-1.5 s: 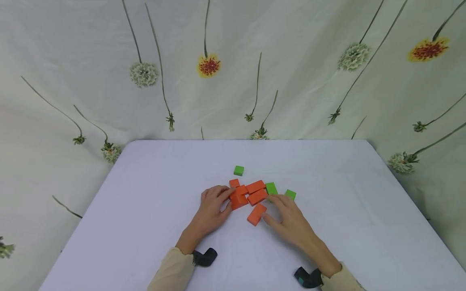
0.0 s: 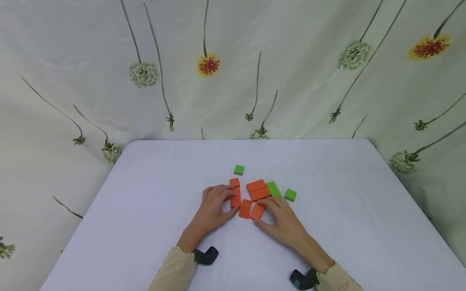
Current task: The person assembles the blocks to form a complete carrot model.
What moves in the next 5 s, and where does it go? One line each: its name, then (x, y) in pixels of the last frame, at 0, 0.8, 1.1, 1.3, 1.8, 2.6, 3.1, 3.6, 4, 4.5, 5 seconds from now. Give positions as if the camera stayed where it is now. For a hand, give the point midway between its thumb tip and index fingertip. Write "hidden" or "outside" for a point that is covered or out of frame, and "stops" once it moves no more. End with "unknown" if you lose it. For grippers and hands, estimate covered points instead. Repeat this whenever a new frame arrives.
long orange block: (235, 197) (233, 199) (232, 202) (233, 209) (238, 222) stops
long orange block: (258, 210) (258, 211) (257, 213) (257, 213) (255, 219) (252, 221) stops
left hand: (228, 201) (226, 199) (226, 205) (227, 211) (232, 222) stops
right hand: (248, 212) (249, 210) (248, 213) (248, 214) (245, 218) (242, 221) (241, 222) (239, 222) (245, 212) (249, 204) (249, 203)

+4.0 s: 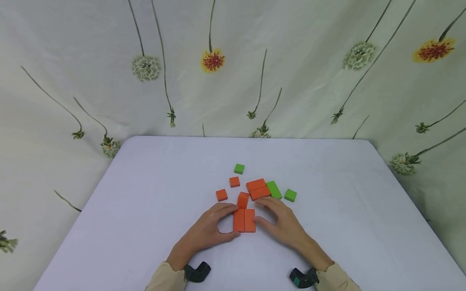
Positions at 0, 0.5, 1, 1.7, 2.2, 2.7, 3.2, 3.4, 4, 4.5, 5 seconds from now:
long orange block: (260, 193) (259, 194) (261, 196) (263, 201) (263, 209) (262, 219) (260, 219) stops
right hand: (246, 210) (250, 203) (250, 202) (253, 200) (254, 209) (251, 219) (250, 220) (250, 219) (250, 217) (248, 212) (241, 196)

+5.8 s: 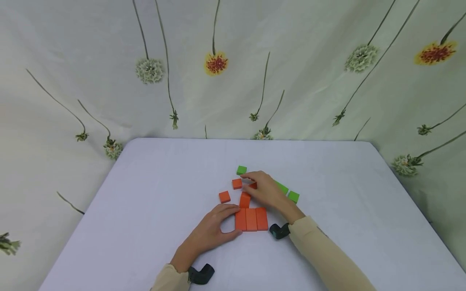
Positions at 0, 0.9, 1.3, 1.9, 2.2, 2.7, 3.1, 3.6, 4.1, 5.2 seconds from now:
small orange square block: (237, 184) (243, 185) (252, 190) (260, 205) (261, 216) (261, 230) (259, 236) stops
right hand: (233, 182) (237, 185) (246, 191) (254, 206) (254, 216) (254, 229) (253, 236) (252, 237) (253, 238) (253, 230)

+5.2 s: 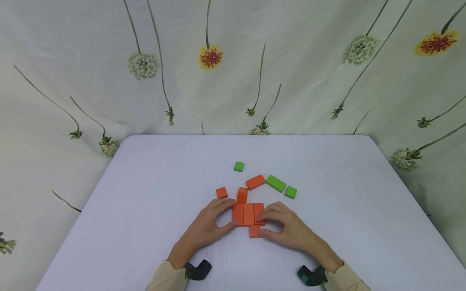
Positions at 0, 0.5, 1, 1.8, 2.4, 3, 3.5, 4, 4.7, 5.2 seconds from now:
small orange square block: (221, 192) (221, 192) (221, 192) (222, 194) (225, 196) (235, 207) (239, 219) (242, 229) stops
left hand: (227, 213) (217, 200) (212, 196) (211, 197) (213, 198) (224, 209) (228, 219) (231, 229) stops
right hand: (250, 226) (251, 219) stops

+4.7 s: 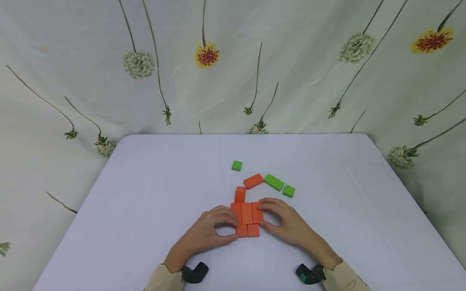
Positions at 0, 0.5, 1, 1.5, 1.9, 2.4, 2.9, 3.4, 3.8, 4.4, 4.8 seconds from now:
long orange block: (253, 181) (253, 181) (253, 181) (253, 181) (253, 181) (253, 181) (253, 181) (252, 183) (254, 184) (257, 189) (257, 197)
left hand: (230, 232) (230, 232) (225, 214) stops
right hand: (249, 216) (249, 216) (247, 220) (247, 218) (252, 208) (250, 190) (250, 179) (248, 181) (250, 182) (254, 190) (254, 197)

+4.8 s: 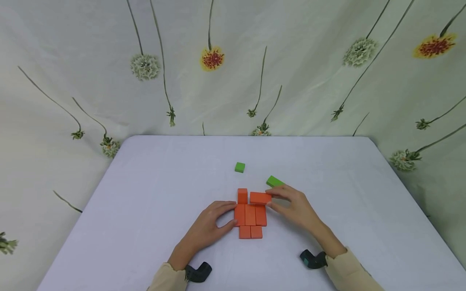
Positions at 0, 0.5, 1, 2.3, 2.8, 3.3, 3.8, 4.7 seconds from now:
long orange block: (261, 198) (258, 210) (256, 225) (252, 244) stops
right hand: (258, 199) (255, 211) (252, 224) (247, 245) (248, 247) (248, 248) (249, 229) (243, 196)

